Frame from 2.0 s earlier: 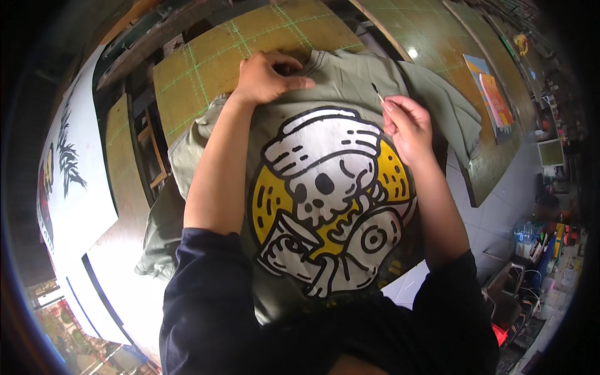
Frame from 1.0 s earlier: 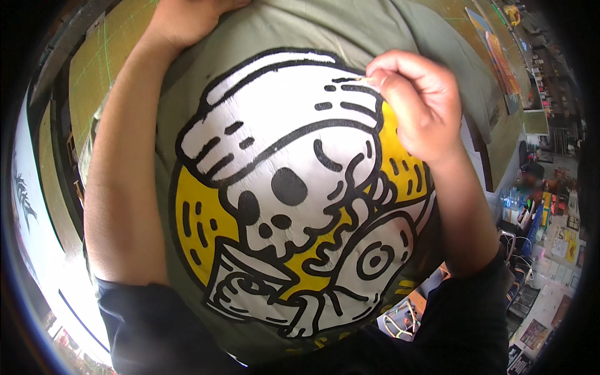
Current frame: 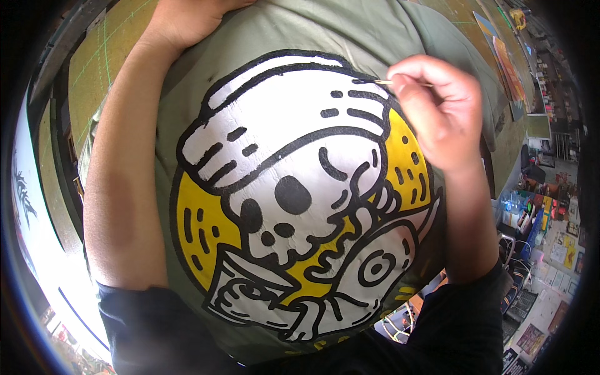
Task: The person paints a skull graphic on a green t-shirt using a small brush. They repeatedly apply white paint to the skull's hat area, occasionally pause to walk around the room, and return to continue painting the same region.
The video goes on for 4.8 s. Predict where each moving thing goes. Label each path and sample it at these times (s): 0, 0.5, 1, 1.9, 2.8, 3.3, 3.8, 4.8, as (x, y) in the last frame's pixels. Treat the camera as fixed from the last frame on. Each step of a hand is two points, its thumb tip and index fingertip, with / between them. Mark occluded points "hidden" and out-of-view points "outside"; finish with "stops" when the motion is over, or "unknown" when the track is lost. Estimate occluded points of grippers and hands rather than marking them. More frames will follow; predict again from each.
small thin paintbrush: (375, 82) (376, 90) (373, 91) (374, 92) (389, 90) (399, 89) (378, 106) (390, 119)
right hand: (396, 85)/(388, 87) (394, 90)/(386, 91) (392, 93)/(382, 92) (394, 94)/(391, 98) (408, 88)/(401, 95) (417, 88)/(413, 93) (401, 102)/(393, 110) (411, 127)/(406, 118)

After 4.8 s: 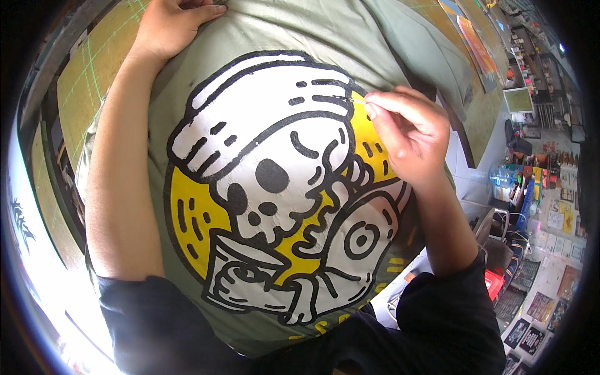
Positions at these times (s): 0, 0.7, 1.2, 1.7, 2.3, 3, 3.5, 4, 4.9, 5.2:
small thin paintbrush: (354, 101) (344, 103) (349, 104) (354, 107) (356, 105) (352, 105) (353, 106) (354, 111) (356, 112) (364, 113)
left hand: (217, 11)/(205, 11) (210, 10)/(197, 8) (210, 11)/(197, 10) (218, 8)/(201, 8) (209, 13)/(199, 10) (207, 12)/(193, 6) (206, 12)/(193, 7) (203, 12)/(192, 7) (202, 12)/(189, 6) (212, 11)/(201, 11)
right hand: (375, 106)/(369, 97) (366, 107)/(360, 97) (369, 113)/(366, 107) (375, 116)/(371, 108) (377, 113)/(374, 109) (372, 105)/(370, 105) (372, 110)/(369, 109) (373, 115)/(371, 115) (376, 118)/(375, 117) (382, 119)/(380, 120)

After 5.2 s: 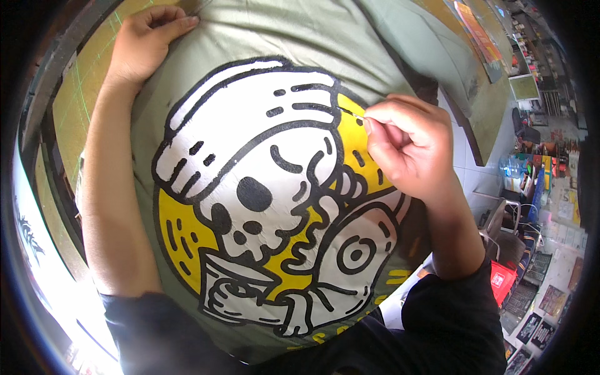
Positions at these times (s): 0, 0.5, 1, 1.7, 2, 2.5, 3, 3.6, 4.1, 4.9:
small thin paintbrush: (354, 114) (481, 146) (458, 311) (432, 330) (476, 290) (503, 247) (537, 186) (536, 190) (542, 184) (544, 211)
left hand: (191, 22)/(181, 23) (180, 34)/(170, 35) (459, 33)/(467, 6) (383, 188)/(378, 177) (392, 178)/(390, 175) (468, 168)/(462, 164) (475, 131)/(469, 128) (501, 107)/(497, 101) (504, 125)/(502, 127) (532, 174)/(532, 173)
right hand: (376, 120)/(373, 122) (485, 162)/(474, 152) (455, 315)/(453, 313) (430, 334)/(428, 331) (475, 294)/(472, 290) (503, 249)/(501, 247) (537, 187)/(535, 186) (536, 191)/(535, 190) (543, 184)/(541, 183) (544, 210)/(544, 209)

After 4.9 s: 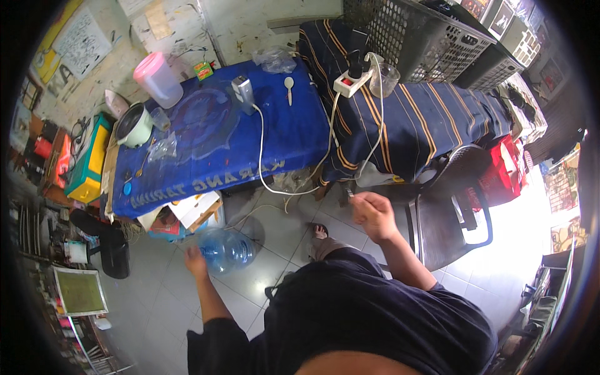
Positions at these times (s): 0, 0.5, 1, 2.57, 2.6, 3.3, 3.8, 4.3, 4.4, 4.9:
small thin paintbrush: (350, 193) hidden hidden (442, 175) (440, 177) (432, 188) (435, 226) (442, 328) (442, 344) (418, 368)
small silver device with white cable: (244, 94) (229, 78) (226, 85) (233, 96) stops
left hand: (196, 247)/(190, 246) (235, 81)/(209, 88) (232, 95)/(226, 95) (351, 63)/(347, 46) (356, 62)/(351, 44) (361, 64)/(354, 45) (334, 61)/(325, 48) (313, 105)/(303, 92) (342, 98)/(331, 76) (356, 89)/(344, 63)
right hand: (356, 198)/(351, 202) (432, 154)/(426, 152) (415, 144)/(410, 144) (435, 182)/(429, 181) (434, 187)/(429, 185) (429, 196)/(418, 196) (431, 231)/(421, 234) (436, 332)/(431, 333) (435, 348)/(430, 348) (411, 371)/(410, 368)

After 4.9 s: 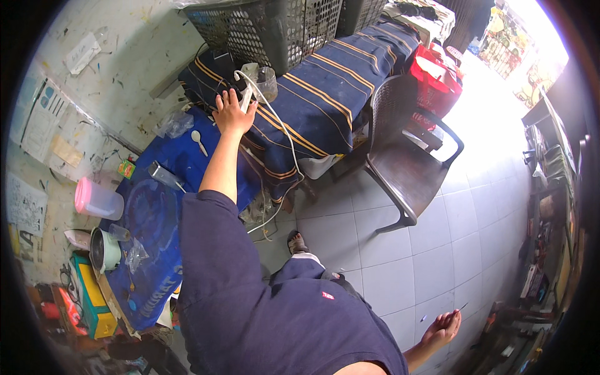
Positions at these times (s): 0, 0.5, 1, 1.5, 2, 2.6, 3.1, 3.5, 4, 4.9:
small thin paintbrush: (463, 307) (465, 311) (461, 325) (514, 301) (531, 298) (558, 205) (569, 178) (569, 163) (570, 163) (570, 178)
left hand: (254, 104)/(231, 89) (254, 104)/(228, 87) (339, 234)/(347, 210) (443, 212)/(437, 200) (484, 220)/(479, 211) (451, 204)/(449, 208) (506, 160)/(501, 160) (501, 158)/(498, 159) (512, 126)/(509, 126) (570, 167)/(570, 168)
right hand: (459, 313)/(456, 311) (462, 316)/(458, 317) (457, 329)/(455, 327) (512, 305)/(510, 303) (531, 299)/(529, 298) (559, 207)/(557, 207) (569, 180)/(568, 179) (569, 164)/(568, 163) (570, 163)/(570, 163) (569, 175)/(569, 178)

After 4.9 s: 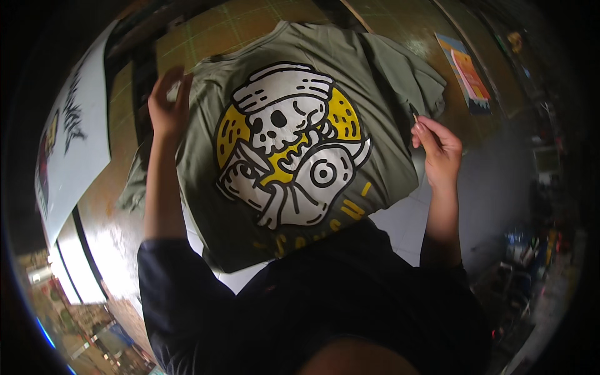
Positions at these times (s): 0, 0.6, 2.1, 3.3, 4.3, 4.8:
small thin paintbrush: (414, 115) (346, 89) (337, 97) (340, 99) (334, 96) (332, 94)
left hand: (187, 77)/(180, 70) (213, 46)/(193, 42) (214, 46)/(194, 38) (209, 47)/(196, 37) (206, 48)/(204, 37) (211, 47)/(198, 37)
right hand: (418, 127)/(416, 117) (354, 98)/(351, 90) (351, 103)/(348, 97) (353, 105)/(349, 99) (347, 99)/(344, 94) (345, 100)/(341, 92)

